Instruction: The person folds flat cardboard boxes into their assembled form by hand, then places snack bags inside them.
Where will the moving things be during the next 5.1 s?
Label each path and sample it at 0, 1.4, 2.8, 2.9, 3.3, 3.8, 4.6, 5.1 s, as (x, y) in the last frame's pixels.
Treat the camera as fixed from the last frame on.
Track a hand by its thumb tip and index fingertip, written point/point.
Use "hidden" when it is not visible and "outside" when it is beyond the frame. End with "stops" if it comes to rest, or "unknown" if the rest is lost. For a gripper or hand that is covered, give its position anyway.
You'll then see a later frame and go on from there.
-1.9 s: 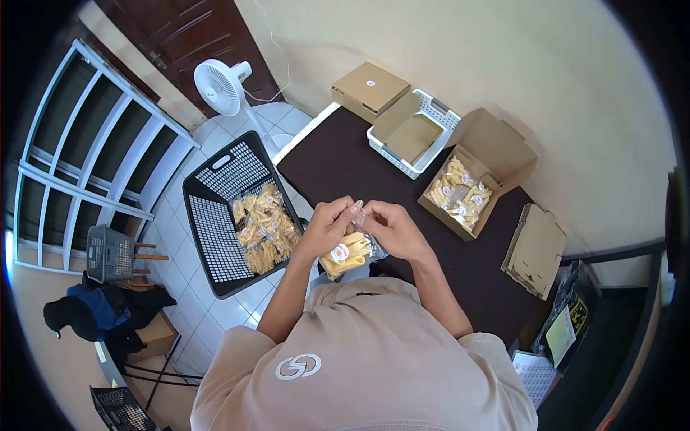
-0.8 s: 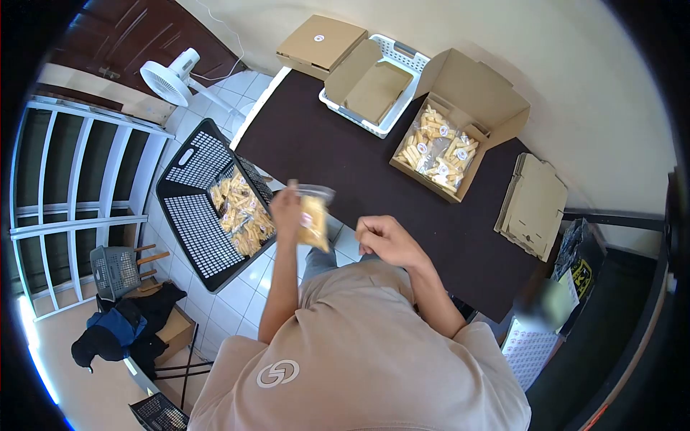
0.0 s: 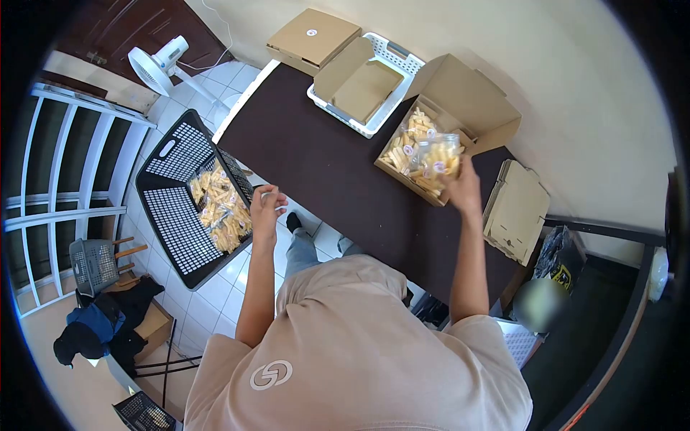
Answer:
clear bag of yellow snack sticks: (440, 157) (442, 137) hidden hidden hidden hidden hidden (449, 146)
clear bag of yellow snack sticks: hidden hidden (205, 213) (205, 213) (205, 213) (209, 220) (168, 165) (336, 200)
left hand: (275, 189)/(275, 188) (249, 229)/(250, 228) (201, 228)/(203, 229) (200, 225)/(202, 226) (201, 216)/(201, 212) (210, 208)/(208, 203) (154, 166)/(152, 164) (321, 181)/(326, 177)
right hand: (441, 174)/(454, 158) (454, 139)/(457, 126) (433, 147)/(449, 125) (429, 146)/(448, 129) (442, 154)/(438, 132) (370, 272)/(393, 262) (153, 171)/(166, 145) (331, 206)/(357, 192)

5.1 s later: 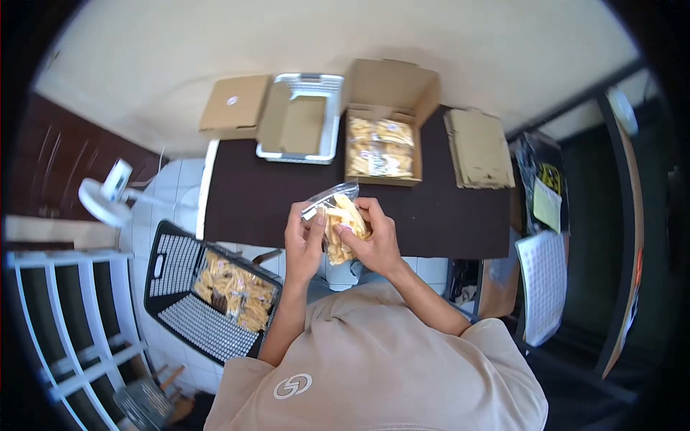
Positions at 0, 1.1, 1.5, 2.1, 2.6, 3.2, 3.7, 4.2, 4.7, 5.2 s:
clear bag of yellow snack sticks: (339, 223) (437, 202) (415, 218) (422, 235) (406, 224) (341, 196) (385, 160) (365, 128) stops
left hand: (320, 213)/(320, 209) (433, 171)/(434, 178) (430, 179)/(420, 197) (450, 195)/(437, 206) (420, 179)/(413, 192) (309, 162)/(325, 166) (305, 208)/(311, 208) (283, 243)/(284, 244) (276, 255)/(278, 257) (273, 262)/(275, 263)
right hand: (339, 228)/(352, 207) (444, 204)/(452, 194) (447, 219)/(444, 207) (442, 209)/(439, 216) (430, 212)/(431, 223) (418, 221)/(425, 221) (404, 161)/(411, 149) (366, 121)/(368, 106) (363, 142)/(363, 127) (387, 142)/(390, 131)

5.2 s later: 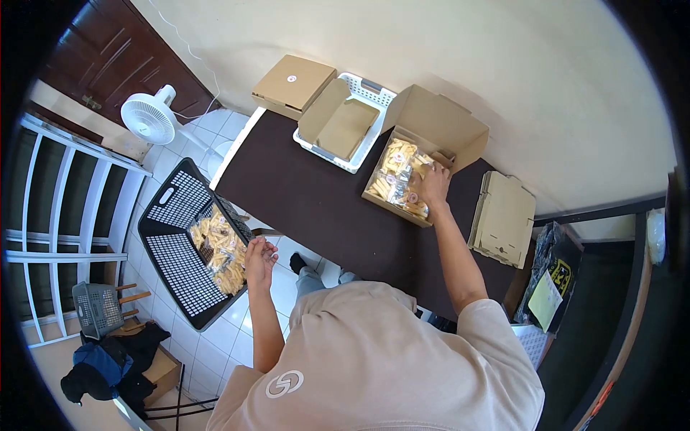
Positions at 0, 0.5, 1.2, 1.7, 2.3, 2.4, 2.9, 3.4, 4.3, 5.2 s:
clear bag of yellow snack sticks: hidden hidden (239, 264) (239, 264) (239, 264) (239, 259) (229, 258) (158, 194) (256, 223) (296, 298)
left hand: (261, 239)/(263, 241) (252, 246)/(253, 247) (185, 283)/(192, 287) (208, 267)/(208, 269) (230, 262)/(227, 252) (235, 256)/(231, 245) (222, 250)/(220, 252) (159, 226)/(160, 219) (209, 188)/(231, 195) (286, 257)/(289, 268)
right hand: (416, 175)/(424, 167) (415, 175)/(424, 167) (343, 213)/(360, 226) (290, 248)/(302, 249) (323, 274)/(330, 279) (322, 281)/(329, 285) (302, 256)/(309, 259) (167, 203)/(170, 178) (262, 234)/(256, 209) (292, 272)/(299, 275)

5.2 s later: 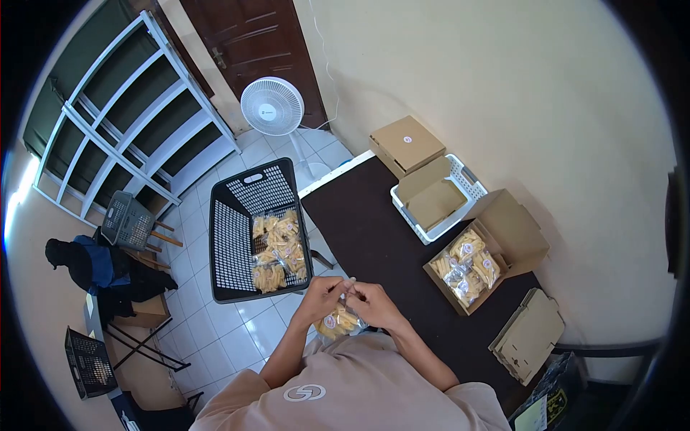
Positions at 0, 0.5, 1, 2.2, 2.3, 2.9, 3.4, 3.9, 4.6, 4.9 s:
clear bag of yellow snack sticks: (340, 318) (326, 295) (399, 275) (468, 283) (468, 283) (460, 282) (467, 285) stops
clear bag of yellow snack sticks: (287, 227) (287, 227) (287, 227) (287, 227) (287, 227) (287, 227) (287, 227) (288, 229) (283, 239) (271, 225)
left hand: (349, 282)/(346, 292) (307, 265)/(309, 266) (352, 255)/(363, 256) (296, 265)/(297, 268) (293, 267)/(295, 269) (229, 263)/(231, 266) (255, 249)/(257, 251) (285, 238)/(282, 233) (282, 237)/(282, 234) (263, 217)/(263, 221)
right hand: (348, 296)/(351, 301) (361, 317)/(369, 325) (394, 290)/(405, 281) (446, 288)/(458, 276) (448, 285)/(460, 274) (441, 288)/(458, 276) (449, 298)/(462, 281) (390, 370)/(396, 371) (374, 362)/(377, 364) (349, 272)/(357, 273)

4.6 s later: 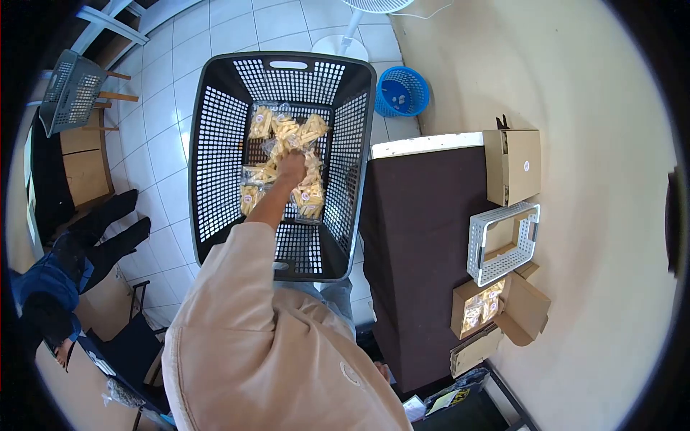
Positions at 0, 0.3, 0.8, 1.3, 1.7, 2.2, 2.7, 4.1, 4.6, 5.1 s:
clear bag of yellow snack sticks: (301, 167) (317, 195) (448, 356) (466, 382) (445, 379) (437, 386) (439, 377) (476, 360) (473, 369) (499, 322)
left hand: (303, 167)/(301, 160) (311, 180)/(307, 183) (436, 338)/(432, 338) (475, 364)/(472, 360) (451, 352)/(446, 356) (452, 359)/(443, 361) (448, 338)/(439, 341) (456, 359)/(461, 343) (453, 364)/(459, 352) (448, 347)/(450, 332)
right hand: (385, 362)/(382, 359) (413, 313)/(415, 306) (444, 353)/(450, 337) (461, 376)/(467, 363) (438, 380)/(442, 368) (448, 367)/(441, 366) (447, 375)/(443, 375) (468, 356)/(470, 345) (476, 362)/(476, 351) (496, 321)/(495, 320)

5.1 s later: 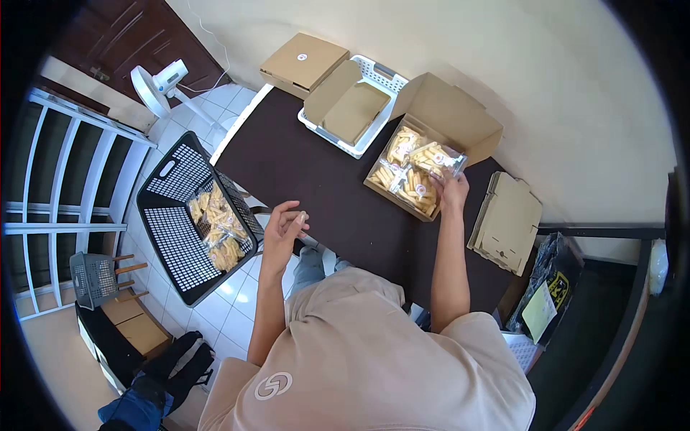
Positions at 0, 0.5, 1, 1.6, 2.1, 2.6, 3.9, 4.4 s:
open cardboard box with hinged lid: (426, 154) (426, 154) (426, 154) (416, 173) (416, 172) (420, 157) stops
left hand: (301, 217)/(298, 204) (294, 223)/(292, 212) (283, 225)/(282, 216) (287, 227)/(286, 218) (292, 228)/(291, 221) (275, 231)/(276, 225) (271, 232)/(273, 227) (265, 234)/(267, 229)
right hand: (443, 165)/(445, 165) (446, 167)/(460, 176) (453, 167)/(463, 165) (420, 178)/(426, 170) (426, 178)/(431, 169) (450, 152)/(466, 129) (481, 156)/(498, 150) (490, 138)/(491, 136)

